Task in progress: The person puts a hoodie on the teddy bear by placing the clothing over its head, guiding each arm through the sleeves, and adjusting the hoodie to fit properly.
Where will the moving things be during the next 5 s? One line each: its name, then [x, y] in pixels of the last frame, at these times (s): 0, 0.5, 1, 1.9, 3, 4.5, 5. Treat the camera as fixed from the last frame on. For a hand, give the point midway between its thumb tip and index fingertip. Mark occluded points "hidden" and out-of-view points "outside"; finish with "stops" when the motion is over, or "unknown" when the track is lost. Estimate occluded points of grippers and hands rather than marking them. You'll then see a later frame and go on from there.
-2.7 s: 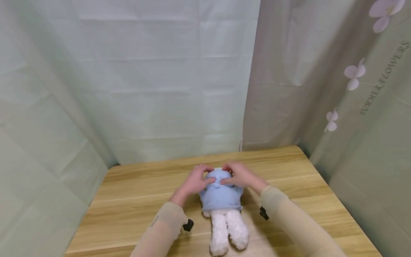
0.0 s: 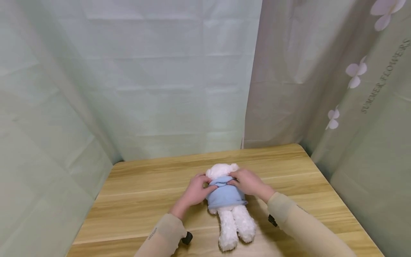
white teddy bear: [229, 206] [228, 205] [228, 204] [227, 202] [228, 201] [188, 203] [195, 205]
light blue toy hoodie: [225, 192] [225, 192] [224, 190] [223, 188] [225, 186] [190, 188] [198, 190]
left hand: [208, 188] [209, 186] [207, 184] [200, 191] [206, 186] [171, 181] [183, 181]
right hand: [221, 183] [222, 185] [223, 181] [238, 185] [236, 190] stops

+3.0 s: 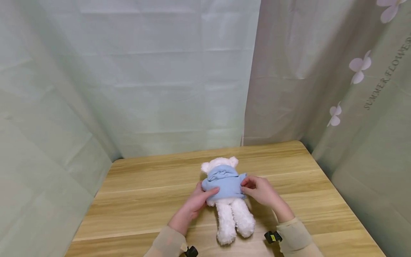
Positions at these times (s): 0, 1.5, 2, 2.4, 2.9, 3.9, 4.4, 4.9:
white teddy bear: [227, 199] [186, 201] [194, 203] [202, 202] [208, 201] [222, 201] stops
light blue toy hoodie: [223, 184] [188, 187] [196, 188] [205, 187] [213, 188] [223, 189] [228, 190] [231, 190]
left hand: [205, 184] [169, 180] [181, 180] [190, 179] [198, 186] [205, 185] [219, 189] [224, 191]
right hand: [234, 188] [232, 187] [233, 187] [235, 186] [237, 186] [235, 191] [231, 198] [232, 202]

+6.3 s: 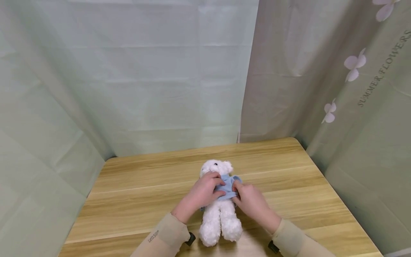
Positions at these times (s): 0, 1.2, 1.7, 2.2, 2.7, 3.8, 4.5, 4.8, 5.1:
light blue toy hoodie: [226, 188] [227, 190] [227, 191] [226, 191] [227, 191] [217, 191] stops
left hand: [218, 191] [218, 193] [218, 193] [217, 195] [218, 194] [199, 199] [199, 200] [197, 201] [193, 200]
right hand: [227, 195] [231, 187] [232, 186] [233, 182] [230, 178] [213, 194] [211, 196] stops

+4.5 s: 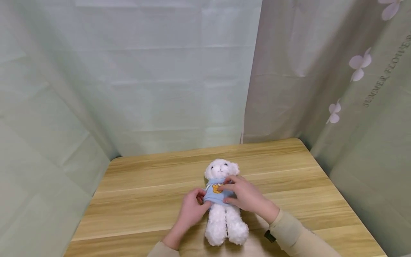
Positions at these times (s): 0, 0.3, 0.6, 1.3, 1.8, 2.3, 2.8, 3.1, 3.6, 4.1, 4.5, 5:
white teddy bear: [223, 202] [223, 202] [221, 202] [221, 201] [222, 201] [221, 201] [221, 201] [223, 200] [223, 200] [224, 200] [219, 192] [219, 194]
light blue toy hoodie: [218, 193] [218, 193] [217, 193] [216, 192] [217, 192] [218, 191] [216, 192] [217, 191] [218, 191] [219, 191] [216, 184] [220, 184]
left hand: [202, 201] [200, 202] [196, 200] [195, 195] [197, 192] [197, 191] [186, 192] [193, 193] [196, 190] [196, 183] [188, 178] [203, 193]
right hand: [214, 196] [213, 197] [212, 198] [213, 197] [213, 196] [213, 196] [213, 196] [214, 196] [215, 196] [216, 196] [213, 190] [223, 198]

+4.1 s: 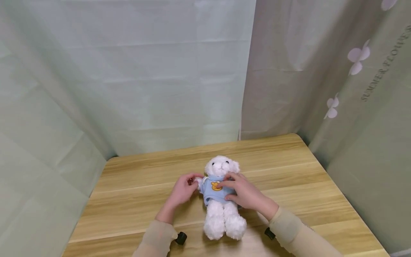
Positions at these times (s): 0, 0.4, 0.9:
white teddy bear: [222, 198] [216, 190] [217, 192]
left hand: [193, 182] [185, 176] [201, 192]

